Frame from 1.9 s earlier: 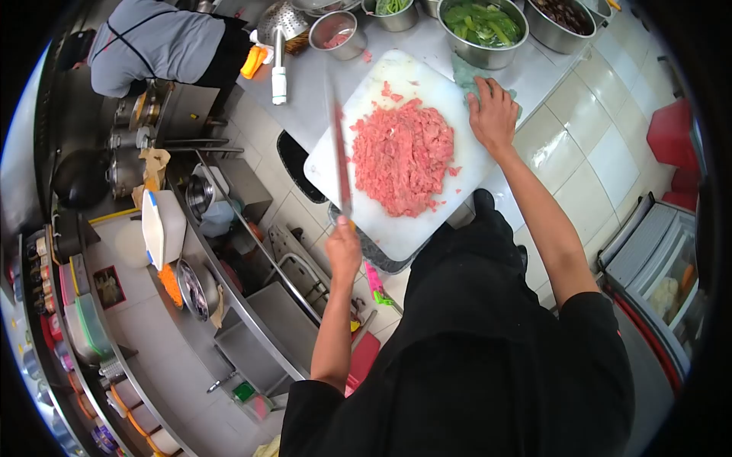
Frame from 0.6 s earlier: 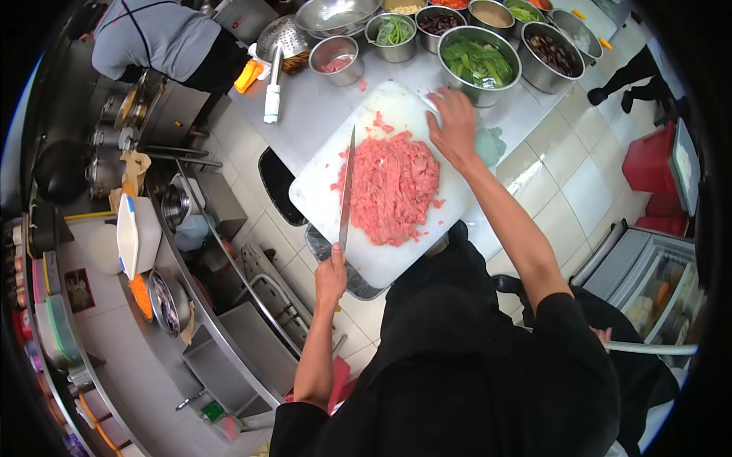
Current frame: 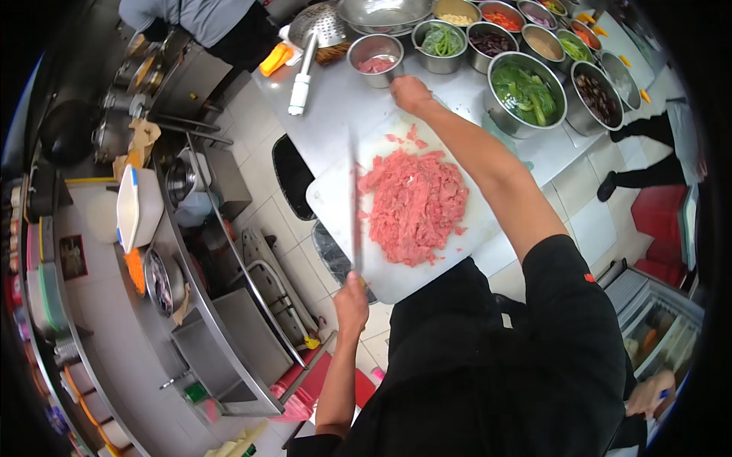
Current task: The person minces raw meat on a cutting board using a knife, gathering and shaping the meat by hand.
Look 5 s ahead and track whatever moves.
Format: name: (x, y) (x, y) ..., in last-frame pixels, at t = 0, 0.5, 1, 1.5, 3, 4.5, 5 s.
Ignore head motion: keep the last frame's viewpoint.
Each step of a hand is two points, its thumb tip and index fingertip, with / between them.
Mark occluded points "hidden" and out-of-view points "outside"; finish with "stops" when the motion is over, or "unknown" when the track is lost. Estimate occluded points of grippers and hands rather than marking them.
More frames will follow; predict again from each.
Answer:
long knife with yellow handle: (356, 217) (361, 211) (380, 225) (370, 218) (378, 231) hidden (210, 309)
left hand: (349, 273)/(360, 295) (354, 275)/(364, 298) (370, 276)/(371, 297) (362, 278)/(368, 301) (370, 286)/(359, 297) (337, 287)/(363, 291) (220, 321)/(242, 318)
right hand: (401, 93)/(394, 90) (417, 184)/(408, 175) (490, 187)/(489, 175) (492, 180)/(497, 160) stops

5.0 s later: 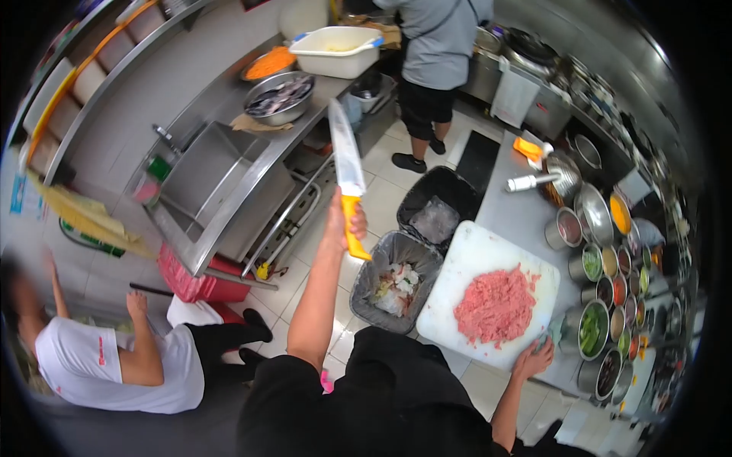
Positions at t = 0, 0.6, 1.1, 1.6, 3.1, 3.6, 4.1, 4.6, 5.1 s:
long knife with yellow handle: (349, 171) (446, 315) (427, 335) (461, 334) (484, 300) (462, 277) (466, 300) (447, 265) (453, 247)
left hand: (337, 186)/(356, 210) (402, 316)/(380, 311) (390, 330)/(373, 316) (434, 334)/(416, 321) (455, 299)/(428, 316) (434, 308)/(408, 314) (432, 341)/(423, 335) (424, 304)/(411, 301) (444, 289)/(437, 288)
right hand: (538, 340)/(550, 337) (538, 342)/(550, 338) (537, 342)/(550, 338) (539, 342)/(550, 338) (541, 344)/(550, 340) (528, 322)/(551, 317) (496, 283)/(518, 269) (535, 286)/(547, 274) (527, 351)/(549, 348)

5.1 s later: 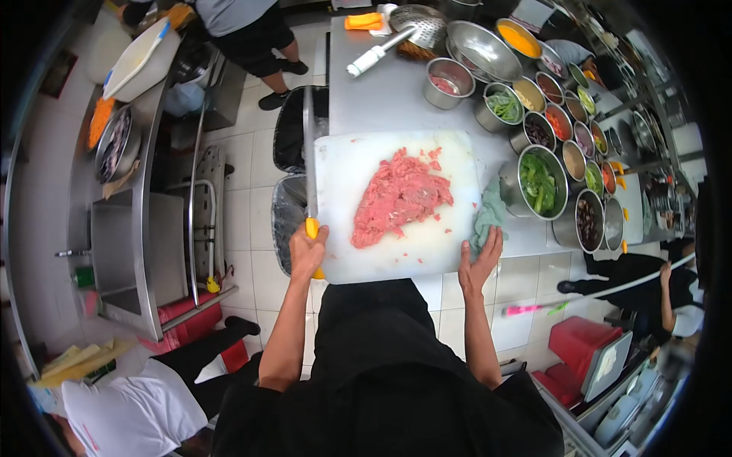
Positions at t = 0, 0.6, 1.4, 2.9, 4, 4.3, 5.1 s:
long knife with yellow handle: (310, 177) (312, 159) (317, 184) (330, 245) (357, 213) (355, 181) (381, 201)
white cutting board: (397, 206) (402, 194) (406, 193) stops
left hand: (324, 226)/(319, 229) (326, 208)/(324, 216) (325, 213)/(326, 217) (336, 303)/(322, 307) (362, 275)/(350, 274) (343, 240)/(333, 236) (368, 267)/(356, 262)
right hand: (465, 242)/(494, 227) (474, 240)/(496, 229) (436, 239)/(469, 223) (430, 178)/(441, 157) (446, 177)/(454, 169) (426, 148)/(425, 133) (406, 191)/(421, 170)

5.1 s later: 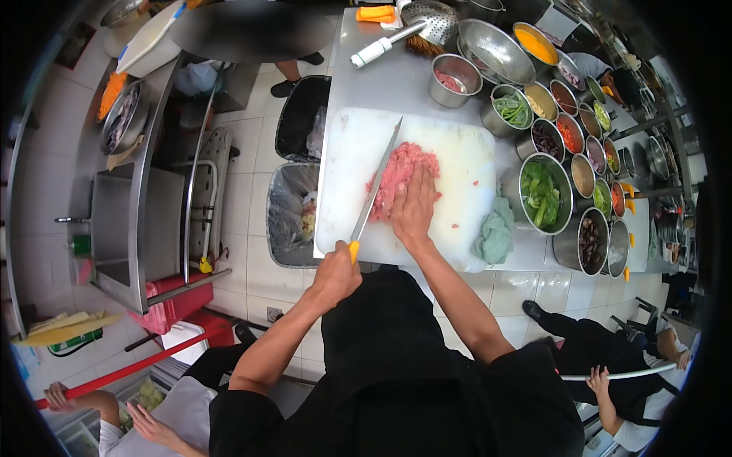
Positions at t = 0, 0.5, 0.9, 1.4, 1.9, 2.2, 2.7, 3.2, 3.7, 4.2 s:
long knife with yellow handle: (373, 194) (365, 196) (341, 190) (369, 197) (381, 178) (388, 154) (336, 178) (366, 189) (371, 178) (364, 165)
pile of raw minced meat: (403, 182) (402, 185) (404, 186) (407, 179) (420, 180) (416, 186) (405, 187) stops
left hand: (352, 262)/(340, 255) (347, 263)/(334, 256) (332, 256)/(320, 252) (348, 261)/(336, 254) (325, 219)/(323, 208) (316, 166)/(320, 151) (313, 238)/(302, 234) (338, 249)/(327, 245) (339, 231)/(329, 227) (339, 218)/(331, 228)
right hand: (400, 187)/(418, 166) (401, 171)/(418, 149) (443, 199)/(468, 178) (402, 191)/(432, 181) (401, 190)/(435, 196) (402, 200)/(431, 201) (431, 162)/(438, 149) (418, 185)/(438, 171) (374, 198)/(411, 158) (415, 177)/(430, 159)

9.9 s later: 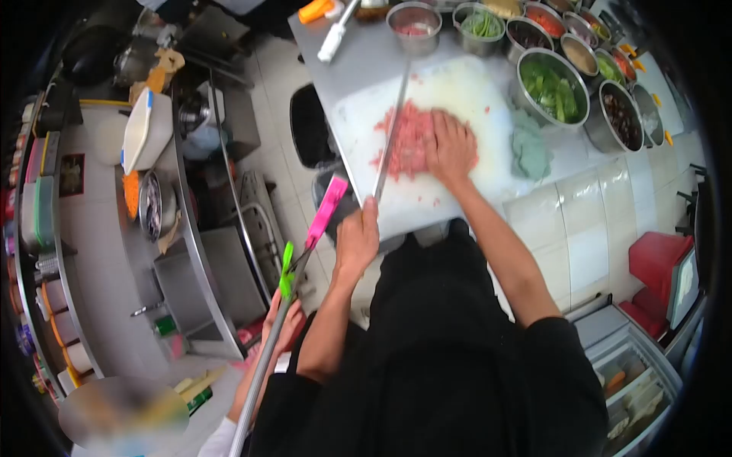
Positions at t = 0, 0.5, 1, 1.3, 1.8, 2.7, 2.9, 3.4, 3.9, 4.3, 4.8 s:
long knife with yellow handle: (389, 143) (392, 146) (377, 129) (373, 131) (382, 149) (387, 153) (376, 136) (385, 150) (384, 156) (376, 155) (367, 157)
left hand: (370, 194)/(373, 215) (368, 198)/(371, 218) (362, 198)/(369, 219) (358, 200)/(366, 220) (360, 200)/(359, 226) (365, 202)/(365, 223) (361, 203)/(368, 222) (364, 199)/(366, 219) (364, 207)/(366, 225) (357, 207)/(363, 238) (357, 212)/(368, 236)
right hand: (431, 129)/(438, 107) (429, 132)/(436, 110) (429, 138)/(437, 115) (430, 138)/(437, 115) (427, 135)/(435, 113) (426, 135)/(435, 112) (427, 134)/(435, 111) (431, 131)/(438, 108) (430, 131)/(437, 111) (454, 76)/(466, 58) (422, 90)/(411, 76)

